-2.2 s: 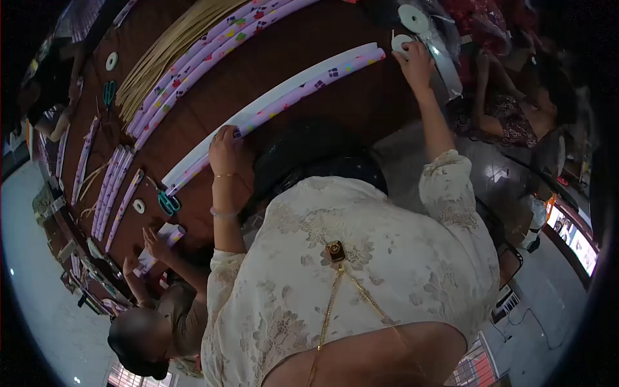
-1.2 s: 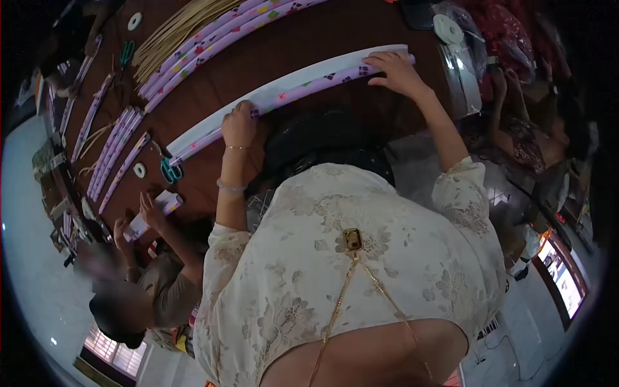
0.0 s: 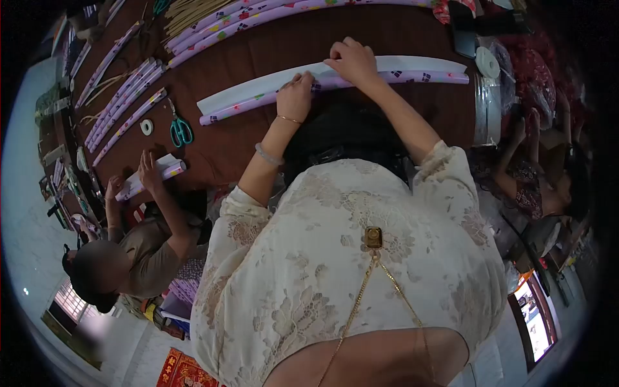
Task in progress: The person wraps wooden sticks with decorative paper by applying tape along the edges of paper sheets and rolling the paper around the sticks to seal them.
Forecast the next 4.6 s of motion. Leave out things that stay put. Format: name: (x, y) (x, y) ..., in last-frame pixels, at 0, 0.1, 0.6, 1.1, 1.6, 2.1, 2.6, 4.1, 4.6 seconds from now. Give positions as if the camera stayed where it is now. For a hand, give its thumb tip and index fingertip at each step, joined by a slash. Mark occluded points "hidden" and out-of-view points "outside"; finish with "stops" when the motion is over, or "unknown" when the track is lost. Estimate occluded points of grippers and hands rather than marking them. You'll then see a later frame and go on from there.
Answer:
purple patterned paper roll: (335, 79) (333, 81) (342, 77) (347, 77) (348, 75) (283, 86) (287, 82) (337, 86) (340, 83)
white tape backing strip: hidden hidden hidden hidden hidden hidden (190, 105) (449, 69) (463, 98)
left hand: (308, 88)/(309, 79) (308, 87)/(310, 77) (314, 90)/(313, 79) (312, 92)/(311, 76) (318, 90)/(311, 73) (245, 88)/(238, 81) (208, 103)/(204, 99) (215, 101)/(209, 99) (281, 90)/(278, 80)
right hand: (330, 61)/(336, 57) (326, 61)/(331, 58) (372, 58)/(381, 56) (451, 63)/(456, 64) (491, 85)/(493, 81) (300, 70)/(296, 65) (210, 99)/(212, 93) (521, 92)/(515, 86) (473, 74)/(479, 71)

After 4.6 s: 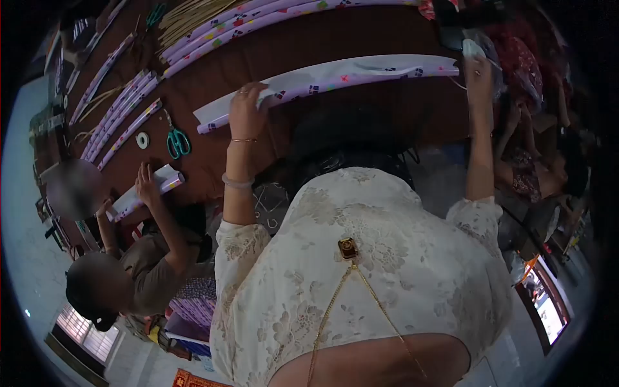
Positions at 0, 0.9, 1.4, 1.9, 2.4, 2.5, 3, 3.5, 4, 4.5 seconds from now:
purple patterned paper roll: (327, 82) (337, 82) (360, 83) (349, 88) (336, 90) (332, 90) (329, 91) (327, 91) (328, 91) (346, 89)
white tape backing strip: (459, 85) (498, 40) (535, 79) (508, 66) (503, 61) (503, 61) (503, 61) (503, 61) (503, 61) hidden
left hand: (266, 95)/(262, 84) (293, 105)/(290, 92) stops
right hand: (467, 59)/(472, 56) (511, 52)/(501, 51) (551, 81)/(546, 77) (517, 60)/(517, 65) (336, 72)/(329, 58) (334, 73)/(328, 59) (334, 74)/(330, 70) (334, 73)/(330, 68) (341, 55)/(335, 51) (419, 90)/(417, 73)

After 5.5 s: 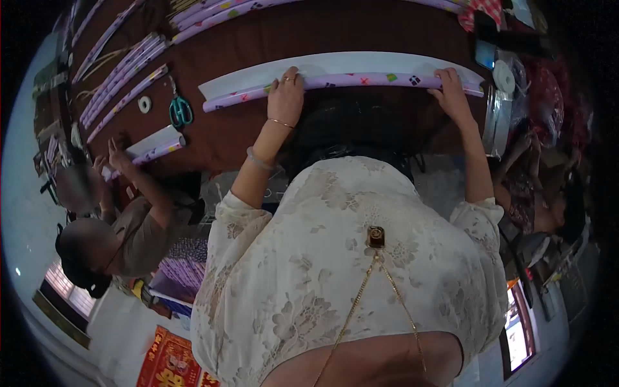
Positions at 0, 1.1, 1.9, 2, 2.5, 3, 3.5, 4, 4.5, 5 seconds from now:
thin tan wooden strip: hidden hidden hidden hidden outside outside (362, 72) (338, 68) (327, 59) (329, 60)
left hand: (298, 86)/(298, 78) (305, 79)/(302, 59) outside outside outside (161, 33)/(162, 27) (191, 101)/(191, 96) (195, 100)/(194, 93) (200, 92)/(193, 92) (202, 88)/(188, 90)
right hand: (433, 90)/(437, 73) outside outside outside outside (507, 36)/(507, 31) (500, 101)/(499, 102) (484, 90)/(485, 92) (482, 82)/(484, 86) (482, 81)/(485, 86)

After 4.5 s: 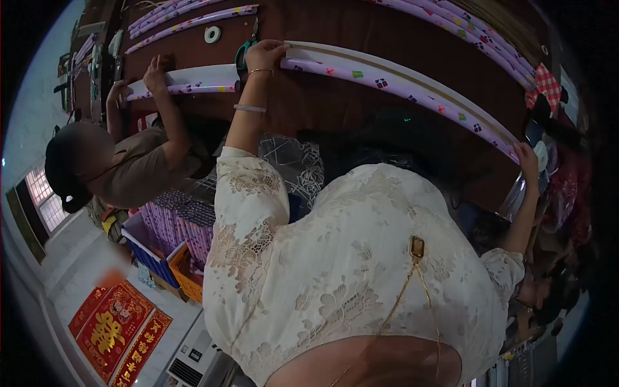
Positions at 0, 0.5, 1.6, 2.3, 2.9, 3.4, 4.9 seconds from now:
thin tan wooden strip: (414, 74) (415, 76) (414, 76) (430, 84) (430, 84) (434, 85) (442, 88)

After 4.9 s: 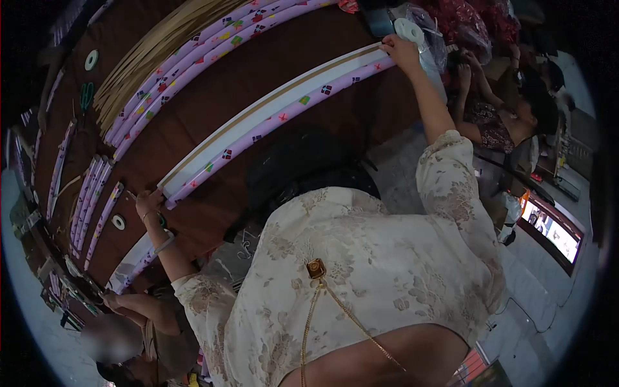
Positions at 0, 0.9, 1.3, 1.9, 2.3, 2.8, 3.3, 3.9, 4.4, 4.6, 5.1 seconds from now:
purple patterned paper roll: (277, 116) (277, 116) (277, 116) (277, 116) (277, 116) (277, 116) (266, 117) (258, 113) (260, 119) stops
thin tan wooden strip: (268, 99) (264, 101) (266, 99) (255, 108) (251, 109) (235, 121) (243, 118) stops
left hand: (159, 185)/(151, 190) (159, 187)/(150, 192) (159, 188)/(151, 191) (161, 188)/(152, 193) (162, 187)/(151, 192) (155, 192)/(145, 196) (202, 179)/(197, 169) (194, 180)/(186, 172) (197, 185)/(190, 176) stops
right hand: (380, 45)/(384, 41) (383, 46)/(387, 44) (344, 52)/(340, 45) (290, 107)/(280, 97) (363, 65)/(358, 57) (362, 65)/(362, 57) (365, 64)/(367, 50) (338, 75)/(331, 63) (340, 80)/(331, 68) (343, 81)/(333, 68) (344, 82)/(337, 70)

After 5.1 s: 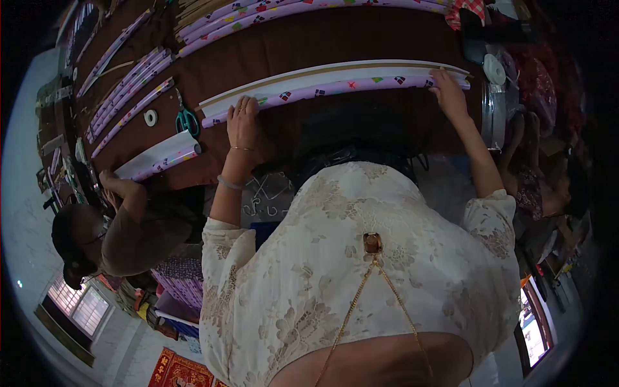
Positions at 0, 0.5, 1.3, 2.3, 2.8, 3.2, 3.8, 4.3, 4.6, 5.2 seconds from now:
purple patterned paper roll: (336, 85) (337, 84) (338, 87) (337, 85) (337, 84) (338, 85) (338, 86) (342, 83) (340, 81) (340, 57)
thin tan wooden strip: (334, 69) (334, 69) (334, 69) (334, 69) (324, 79) (319, 78) hidden hidden hidden hidden
left hand: (255, 111)/(254, 101) (253, 108)/(248, 93) (257, 114)/(255, 99) (253, 109)/(249, 99) (252, 107)/(250, 98) (253, 108)/(249, 95) (254, 107)/(250, 95) (254, 105)/(251, 88) (260, 105)/(250, 93) (258, 83)/(249, 59)
right hand: (434, 87)/(432, 73) (436, 85)/(434, 74) (437, 89)/(440, 78) (429, 87)/(436, 75) (429, 86)/(435, 74) (430, 85)/(435, 73) (432, 86)/(436, 70) (434, 86)/(442, 71) (432, 84)/(445, 68) (422, 51)/(436, 44)

